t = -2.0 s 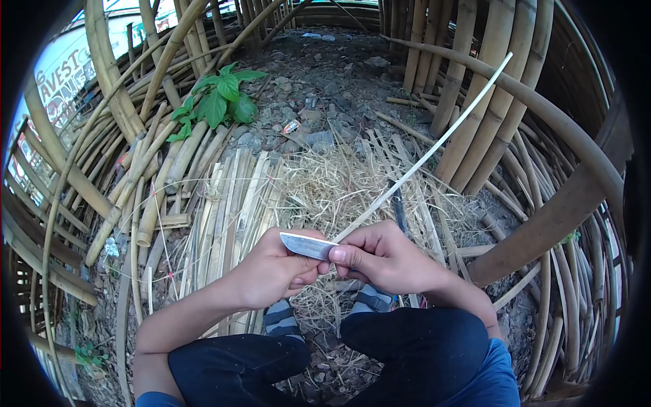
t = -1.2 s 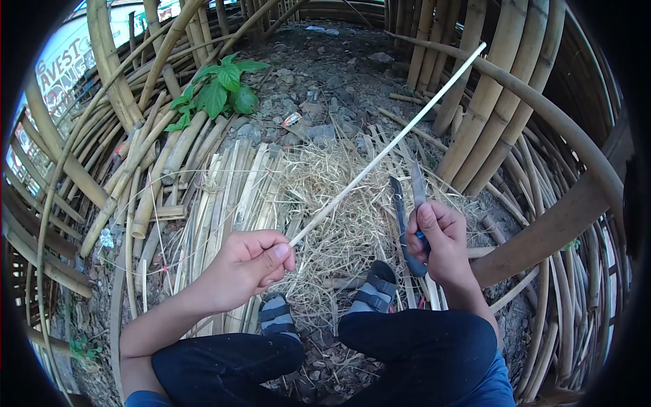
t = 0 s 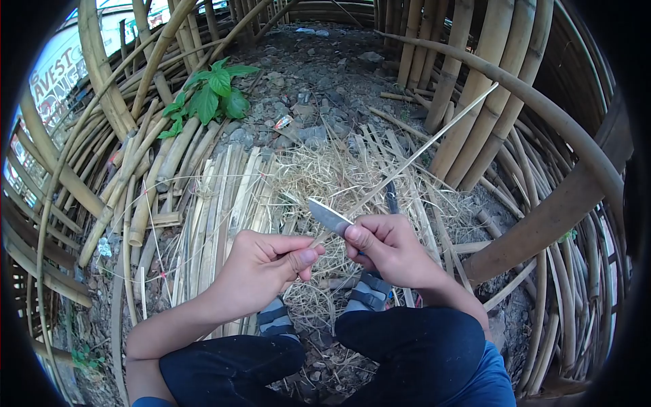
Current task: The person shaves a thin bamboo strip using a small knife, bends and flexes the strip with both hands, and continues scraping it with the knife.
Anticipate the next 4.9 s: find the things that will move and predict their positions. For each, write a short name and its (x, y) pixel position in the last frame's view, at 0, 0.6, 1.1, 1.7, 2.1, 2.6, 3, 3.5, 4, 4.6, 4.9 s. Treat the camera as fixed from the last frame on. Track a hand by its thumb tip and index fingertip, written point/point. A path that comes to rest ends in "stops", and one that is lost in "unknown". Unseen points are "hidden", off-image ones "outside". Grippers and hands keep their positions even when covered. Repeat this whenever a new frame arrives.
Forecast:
thin bamboo strip: (405, 165) (414, 156) (400, 171) (406, 174) (405, 170) (393, 172) (387, 155) (415, 184) (404, 168) (392, 167) (379, 172)
small knife with blue handle: (348, 230) (333, 236) (345, 232) (329, 243) (334, 240) (345, 230) (432, 186) (422, 186) (332, 245) (340, 236) (367, 213)
left hand: (313, 253)/(324, 250) (315, 252)/(324, 254) (309, 253)/(317, 244) (312, 258)/(319, 250) (306, 253)/(314, 241) (305, 250)/(312, 239) (286, 246)/(293, 238) (325, 259)/(330, 255) (318, 254)/(328, 249) (311, 249)/(319, 236) (295, 255)/(303, 242)
right hand: (346, 227)/(347, 255) (331, 235)/(336, 257) (348, 229)/(350, 250) (329, 242)/(339, 268) (335, 237)/(344, 266) (345, 226)/(348, 250) (435, 176)/(418, 199) (407, 181)/(400, 196) (333, 243)/(333, 264) (344, 230)/(346, 254) (371, 211)/(370, 237)

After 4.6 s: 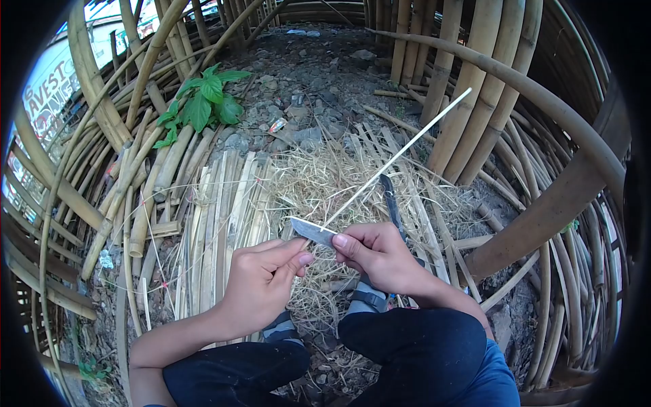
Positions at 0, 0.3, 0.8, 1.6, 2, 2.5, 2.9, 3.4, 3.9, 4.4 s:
thin bamboo strip: (384, 168) (371, 174) (394, 183) (392, 178) (388, 180) (376, 187) (368, 201) (352, 211) (339, 223) (320, 206)
small knife with blue handle: (335, 241) (361, 217) (418, 188) (326, 248) (328, 247) (339, 239) (339, 247) (377, 215) (395, 205) (457, 182)
left hand: (305, 256)/(312, 243) (289, 263)/(296, 249) (298, 274)/(308, 270) (314, 261)/(320, 265) (311, 261)/(317, 261) (301, 263)/(311, 255) (290, 269)/(299, 264) (267, 278)/(276, 274) (253, 284)/(261, 281) (248, 270)/(258, 275)
right hand: (338, 236)/(341, 259) (365, 215)/(365, 241) (410, 176)/(397, 182) (327, 249)/(328, 267) (332, 247)/(333, 264) (342, 239)/(344, 258) (342, 248)/(346, 264) (382, 216)/(379, 238) (400, 203)/(397, 225) (462, 172)/(452, 188)

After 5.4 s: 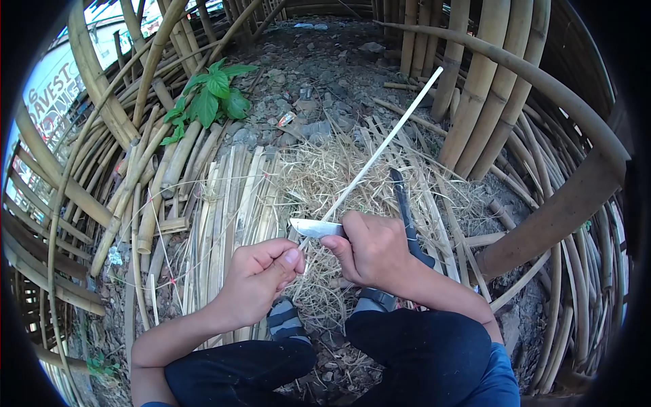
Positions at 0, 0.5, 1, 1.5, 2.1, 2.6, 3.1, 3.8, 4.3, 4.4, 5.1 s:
thin bamboo strip: (371, 162) (366, 178) (360, 192) (338, 196) (365, 181) (375, 183) (358, 185) (355, 212) (369, 178) (376, 176) (384, 169)
small knife with blue handle: (339, 231) (357, 217) (409, 160) (454, 152) (350, 228) (346, 236) (393, 189) (459, 151) (344, 236) (331, 240) (337, 248)
right hand: (325, 238)/(353, 235) (342, 224)/(368, 222) (407, 164)/(418, 179) (455, 147)/(450, 171) (337, 237)/(359, 237) (333, 243)/(359, 241) (383, 193)/(400, 201) (461, 145)/(461, 169) (339, 237)/(358, 246) (325, 246)/(346, 250) (323, 257)/(346, 250)

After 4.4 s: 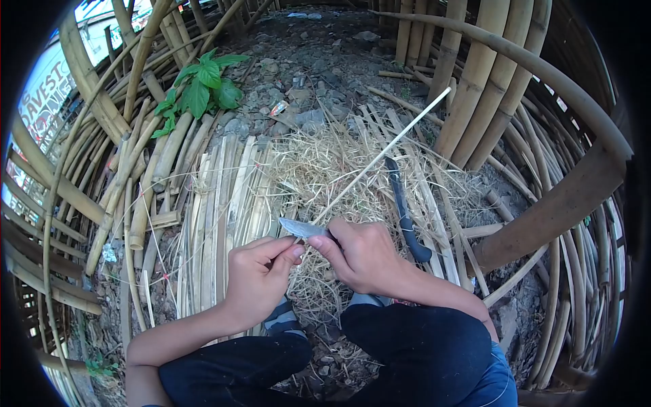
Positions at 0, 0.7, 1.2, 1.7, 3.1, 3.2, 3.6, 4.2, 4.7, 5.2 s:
thin bamboo strip: (371, 165) (380, 157) (382, 162) (387, 174) (371, 190) (371, 202) (400, 191) (402, 185) (388, 179) (370, 196)
small knife with blue handle: (323, 234) (330, 242) (336, 246) (349, 242) (378, 207) (400, 176) (389, 221) (366, 235) (410, 183) (432, 153)
left hand: (297, 249)/(300, 244) (314, 252)/(314, 240) (311, 259)/(309, 256) (312, 264)/(314, 262) (303, 266)/(312, 281) (304, 275)/(311, 289) (322, 274)/(331, 281) (326, 258)/(325, 274) (317, 257)/(333, 246) (310, 257)/(326, 253)
right hand: (316, 241)/(339, 245) (315, 252)/(340, 244) (315, 256)/(339, 236) (326, 250)/(362, 236) (359, 217)/(380, 215) (390, 184)/(403, 196) (357, 218)/(356, 220) (340, 246)/(363, 211) (389, 188)/(406, 181) (432, 147)/(436, 160)

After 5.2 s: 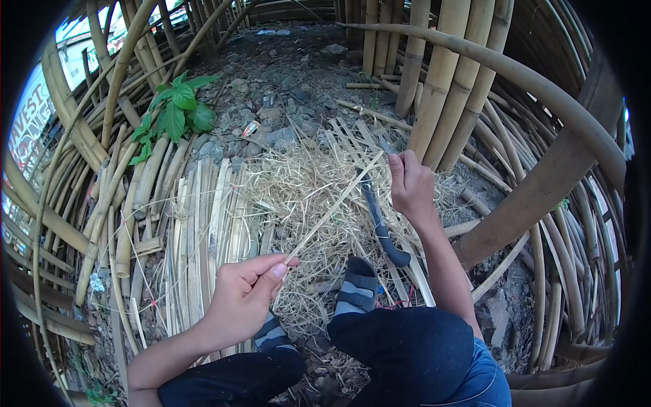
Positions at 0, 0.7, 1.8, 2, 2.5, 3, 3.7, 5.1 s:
thin bamboo strip: (334, 209) (344, 193) (345, 203) (343, 193) (336, 199) (341, 203) (328, 209) (350, 216)
small knife with blue handle: (395, 161) (308, 250) (320, 239) (310, 242) (337, 207) (332, 223) (373, 173) (428, 170)
left hand: (283, 270)/(298, 265) (284, 268)/(294, 265) (286, 267)/(293, 266) (284, 267)/(292, 261) (280, 264)/(290, 261) (284, 270)/(292, 274) (271, 270)/(281, 276) (281, 278)/(290, 283)
right hand: (393, 155)/(400, 166) (295, 257)/(320, 251) (308, 246)/(332, 246) (296, 252)/(321, 248) (322, 216)/(346, 222) (317, 231)/(343, 232) (369, 172)/(384, 188) (413, 153)/(402, 163)

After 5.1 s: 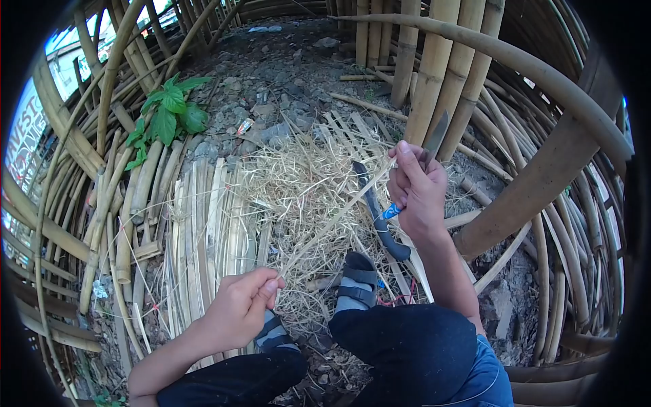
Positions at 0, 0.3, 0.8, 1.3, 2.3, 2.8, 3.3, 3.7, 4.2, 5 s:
thin bamboo strip: (340, 215) (315, 230) (303, 239) (300, 246) (283, 248) (264, 250) (283, 259) (285, 259) (289, 259) (359, 179)
small knife with blue handle: (422, 163) (414, 180) (352, 219) (361, 211) (343, 215) (425, 136) (323, 240) (355, 198) (373, 198) (368, 194)
left hand: (273, 281)/(282, 285) (325, 220)/(335, 220) (324, 230)/(331, 224) (315, 237)/(316, 228) (290, 243)/(300, 241) (267, 245)/(281, 249) (284, 250)/(297, 261) unknown
right hand: (406, 145)/(394, 156) (387, 164)/(374, 174) (342, 227)/(367, 226) (343, 216)/(375, 216) (324, 222)/(355, 223) (418, 133)/(416, 157) (298, 250)/(327, 224) (330, 203)/(360, 194) (346, 196)/(339, 201) (369, 198)/(352, 213)

